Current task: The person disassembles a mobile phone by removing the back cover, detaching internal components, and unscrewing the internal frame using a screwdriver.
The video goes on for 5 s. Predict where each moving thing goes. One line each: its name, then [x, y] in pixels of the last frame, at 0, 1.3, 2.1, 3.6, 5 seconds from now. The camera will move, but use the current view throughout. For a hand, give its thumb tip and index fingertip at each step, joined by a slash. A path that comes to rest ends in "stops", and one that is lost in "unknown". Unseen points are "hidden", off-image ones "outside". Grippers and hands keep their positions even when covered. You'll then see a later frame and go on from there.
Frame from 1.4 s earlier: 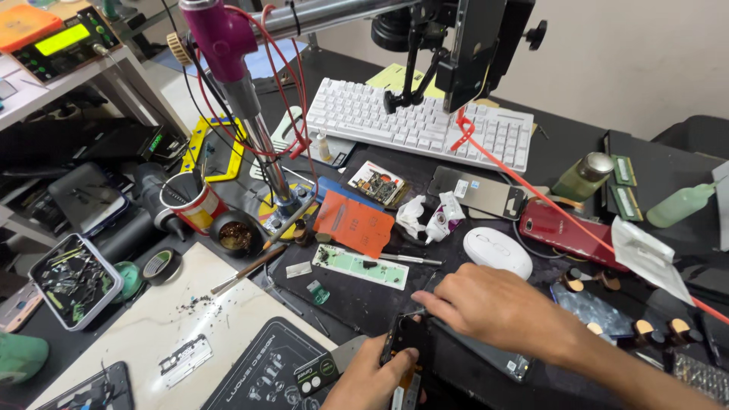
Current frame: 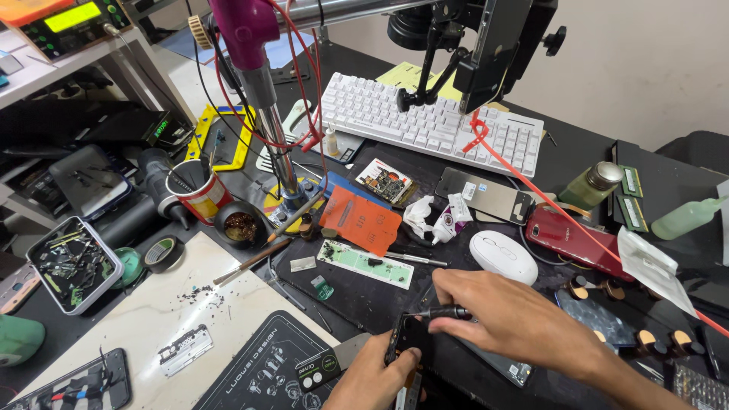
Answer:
precision screwdriver: [449, 312] [443, 319] [441, 318] [503, 327] hidden
left hand: [415, 352]/[423, 344] [417, 354]/[417, 355] [416, 355]/[419, 354] [425, 349]/[423, 361] [368, 297]/[429, 337]
right hand: [431, 330]/[451, 301] [441, 314]/[456, 310] [443, 322]/[454, 311] [507, 339]/[501, 316] [449, 337]/[437, 296]

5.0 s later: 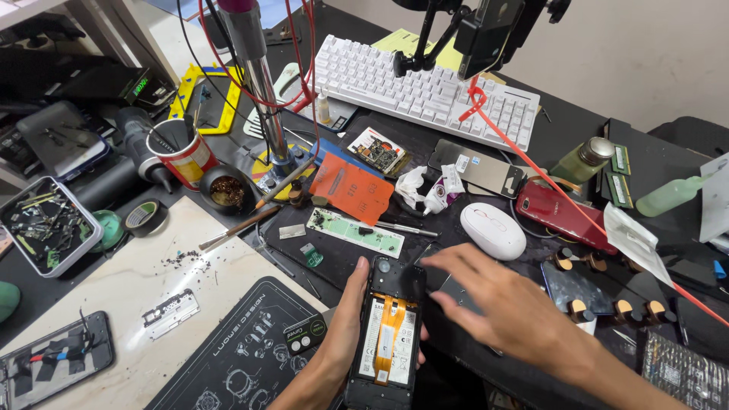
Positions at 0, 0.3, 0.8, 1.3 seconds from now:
left hand: [359, 262]/[417, 303] [359, 264]/[414, 313] stops
right hand: [439, 301]/[429, 261] [406, 304]/[391, 258] [406, 310]/[388, 259] [407, 311]/[387, 257]

